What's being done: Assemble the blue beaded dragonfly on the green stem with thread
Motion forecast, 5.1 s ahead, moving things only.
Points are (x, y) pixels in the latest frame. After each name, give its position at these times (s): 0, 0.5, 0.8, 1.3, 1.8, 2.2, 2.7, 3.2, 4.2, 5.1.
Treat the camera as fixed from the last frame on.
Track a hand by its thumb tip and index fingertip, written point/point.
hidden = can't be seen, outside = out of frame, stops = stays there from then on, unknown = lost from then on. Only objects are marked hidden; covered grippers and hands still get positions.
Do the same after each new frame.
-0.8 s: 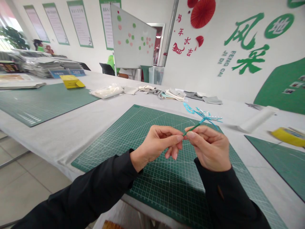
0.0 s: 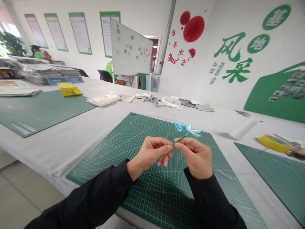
left hand: (174, 147)/(174, 151) (172, 143)/(173, 148) (173, 142)/(173, 149) (174, 142)/(173, 150) (173, 145)/(176, 144) (173, 146)/(177, 144) (172, 143)/(174, 147) (172, 143)/(173, 149) (173, 144)/(175, 146) (172, 146)/(173, 149)

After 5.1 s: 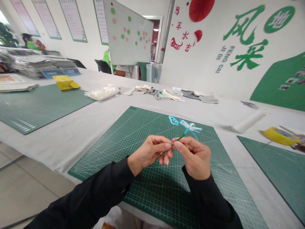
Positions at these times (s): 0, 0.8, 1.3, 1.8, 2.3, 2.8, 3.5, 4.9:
blue beaded dragonfly on green stem: (184, 132) (188, 132) (191, 134) (190, 133) (187, 131) (189, 131) (191, 135) (188, 133)
left hand: (171, 145)/(173, 147) (173, 143)/(174, 143) (172, 144)/(174, 144) (173, 143)/(175, 149) (171, 143)/(173, 148) (174, 143)/(175, 146) (170, 146)/(176, 142) (174, 145)/(175, 145)
right hand: (176, 143)/(176, 146) (175, 140)/(174, 140) (175, 142)/(176, 140) (176, 141)/(177, 141) (175, 142)/(176, 142) (176, 141)/(177, 142) (175, 141)/(177, 144) (179, 142)/(176, 139)

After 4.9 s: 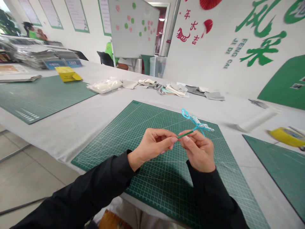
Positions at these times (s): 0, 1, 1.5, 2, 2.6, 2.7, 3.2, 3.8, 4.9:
blue beaded dragonfly on green stem: (194, 129) (200, 135) (201, 140) (205, 144) (207, 147) (207, 146) (205, 145) (206, 145) (196, 133)
left hand: (178, 141)/(179, 141) (181, 145)/(182, 147) (181, 148)/(183, 151) (181, 150)/(183, 156) (182, 150)/(183, 157) (182, 151)/(183, 156) (182, 150)/(182, 152) (176, 149)/(183, 145) (174, 140)/(179, 138)
right hand: (184, 138)/(180, 135) (183, 139)/(183, 137) (184, 140)/(180, 140) (185, 141)/(178, 143) (185, 142)/(178, 144) (185, 142)/(179, 144) (184, 140)/(182, 140) (185, 139)/(183, 141) (183, 141)/(184, 138)

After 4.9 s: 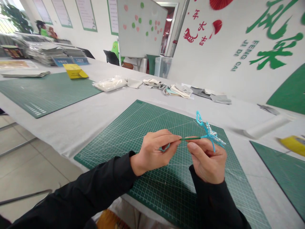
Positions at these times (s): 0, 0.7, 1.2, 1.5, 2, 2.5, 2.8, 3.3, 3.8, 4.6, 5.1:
blue beaded dragonfly on green stem: (203, 137) (199, 134) (198, 131) (195, 130) (197, 130) (204, 131) (205, 132) (206, 132) (200, 132) (207, 135) (209, 138)
left hand: (179, 142)/(184, 141) (182, 140)/(184, 151) (181, 143)/(183, 149) (180, 142)/(183, 149) (181, 141)/(183, 147) (185, 143)/(185, 146) (184, 144)/(186, 146) (183, 141)/(185, 149) (181, 143)/(184, 150) (184, 145)/(185, 149) (185, 146)/(185, 148)

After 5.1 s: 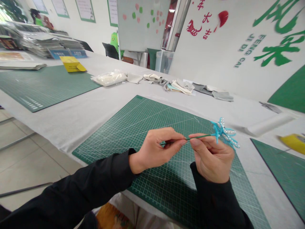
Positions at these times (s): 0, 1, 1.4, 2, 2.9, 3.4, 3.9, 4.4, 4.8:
blue beaded dragonfly on green stem: (213, 135) (211, 132) (214, 135) (217, 144) (216, 141) (212, 136) (211, 133) (209, 133) (212, 135)
left hand: (187, 142)/(187, 145) (185, 141)/(183, 146) (186, 143)/(186, 148) (186, 148)/(187, 153) (186, 147)/(187, 150) (188, 146)/(186, 146) (186, 142)/(186, 144) (185, 141)/(185, 149) (188, 145)/(186, 149)
right hand: (190, 140)/(194, 138) (191, 141)/(191, 141) (193, 139)/(190, 138) (189, 141)/(187, 142) (192, 140)/(190, 139) (193, 139)/(190, 138) (192, 140)/(194, 140) (190, 141)/(189, 140) (193, 142)/(189, 140)

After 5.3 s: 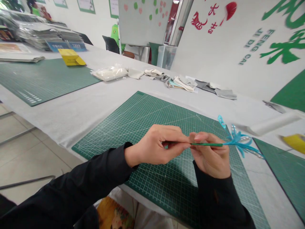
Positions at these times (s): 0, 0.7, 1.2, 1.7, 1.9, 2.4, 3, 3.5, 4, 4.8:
blue beaded dragonfly on green stem: (225, 144) (225, 142) (219, 133) (216, 132) (212, 129) (218, 139) (221, 145) (221, 148) (225, 159) (223, 149)
left hand: (190, 147)/(194, 149) (188, 144)/(194, 143) (187, 139)/(192, 138) (186, 138)/(190, 139) (187, 137)/(188, 144) (188, 145)/(189, 148) (187, 146)/(187, 150) (188, 147)/(186, 152) (190, 153)/(189, 158) (188, 147)/(189, 150)
right hand: (197, 140)/(197, 140) (197, 139)/(197, 137) (195, 139)/(195, 137) (194, 137)/(193, 132) (193, 137)/(190, 132) (194, 142)/(190, 139) (194, 139)/(192, 140) (193, 140)/(191, 141) (192, 141)/(188, 143) (199, 137)/(196, 139)

